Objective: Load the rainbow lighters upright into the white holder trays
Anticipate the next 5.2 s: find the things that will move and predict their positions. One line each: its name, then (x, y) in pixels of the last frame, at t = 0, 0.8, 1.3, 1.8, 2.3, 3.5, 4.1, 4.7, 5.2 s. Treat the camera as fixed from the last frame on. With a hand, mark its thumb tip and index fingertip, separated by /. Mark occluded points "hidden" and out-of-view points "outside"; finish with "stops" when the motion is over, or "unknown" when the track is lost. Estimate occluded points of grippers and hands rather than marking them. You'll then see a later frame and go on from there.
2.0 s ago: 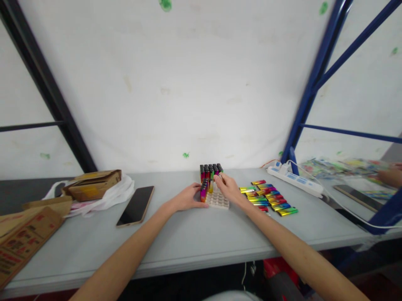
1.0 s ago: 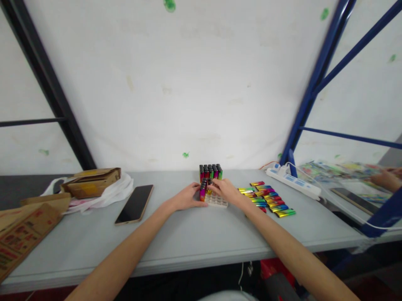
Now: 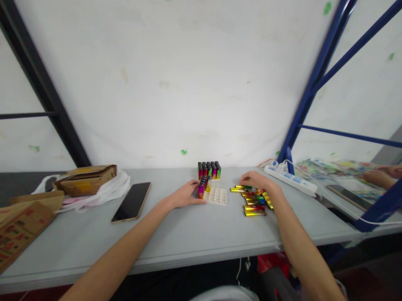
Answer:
green and yellow lighter: (242, 186) (241, 183) (227, 172) (223, 173) (222, 180) (209, 186) stops
gold and silver lighter: (237, 190) (237, 190) (237, 190) (237, 190) (237, 190) (237, 190) (237, 190) (236, 190) (234, 171)
right hand: (240, 186)/(240, 186) (240, 186)/(240, 184) (227, 171)/(225, 173) (220, 170)/(221, 177) (216, 179)/(222, 187) (207, 185)/(211, 189) (206, 187)/(210, 190) (240, 188)/(235, 185) (238, 174)/(237, 174)

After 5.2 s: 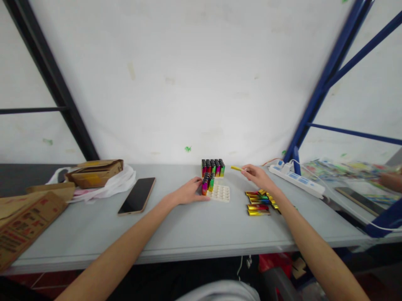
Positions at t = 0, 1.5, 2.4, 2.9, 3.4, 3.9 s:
gold and silver lighter: (238, 169) (225, 178) (211, 187) stops
red and gold lighter: hidden (254, 194) (254, 194) (254, 194) (248, 189) (229, 175)
right hand: (242, 172)/(241, 172) (223, 169)/(219, 178) (208, 186)/(215, 189) (232, 182)/(233, 186) (245, 192)/(243, 190) (235, 169)/(237, 169)

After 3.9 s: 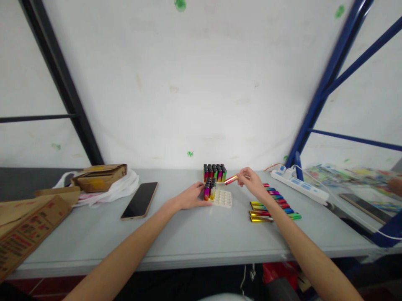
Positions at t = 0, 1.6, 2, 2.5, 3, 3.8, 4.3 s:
red and gold lighter: (231, 180) (230, 184) (226, 183) (219, 191) (212, 194) stops
right hand: (237, 174)/(239, 174) (223, 183)/(228, 192) (220, 182)/(223, 191) (218, 186)/(222, 194) (211, 196)/(213, 197) (226, 183)/(229, 190) unknown

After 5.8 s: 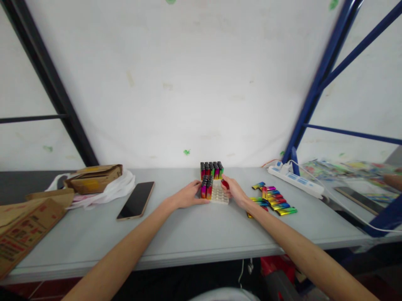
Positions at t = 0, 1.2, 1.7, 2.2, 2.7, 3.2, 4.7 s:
red and gold lighter: (225, 183) (217, 181) (216, 182) (216, 183) (216, 183) (216, 183) hidden
blue and gold lighter: (258, 186) (258, 186) (258, 186) (258, 186) (241, 174) hidden (216, 186)
right hand: (221, 175)/(227, 188) (218, 181)/(217, 177) (216, 184)/(213, 180) (256, 178)/(265, 177) (245, 175)/(242, 173) unknown

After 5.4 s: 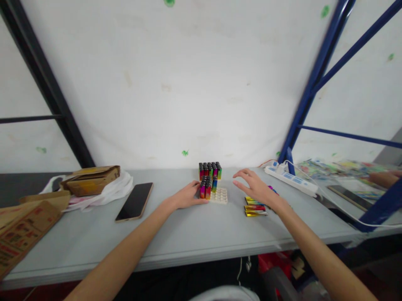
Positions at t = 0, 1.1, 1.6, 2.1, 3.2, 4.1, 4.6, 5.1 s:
green and yellow lighter: hidden (224, 186) (224, 186) (226, 170) (226, 179) (215, 189) stops
gold lighter: (255, 214) (238, 205) stops
bunch of loose rainbow lighters: (263, 201) (248, 190) stops
right hand: (236, 182)/(233, 180) (232, 192)/(232, 180) (229, 183)/(228, 181) (227, 170)/(226, 169) (221, 177)/(226, 185) (215, 184)/(222, 191) (213, 187)/(220, 191) (243, 206)/(242, 202)

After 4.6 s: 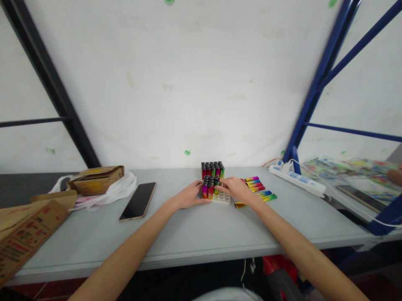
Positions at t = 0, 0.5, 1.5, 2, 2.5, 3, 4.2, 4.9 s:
gold lighter: (240, 205) (242, 204) (230, 175) (226, 182) (223, 188) (217, 192) stops
blue and gold lighter: hidden hidden hidden hidden hidden hidden (239, 179) (230, 180)
right hand: (215, 186)/(222, 191) (246, 207)/(245, 202) (225, 167)/(229, 176) (223, 180)/(230, 187) (219, 180)/(226, 187) (215, 190)/(220, 193) (236, 180)/(236, 181) (229, 172)/(226, 179)

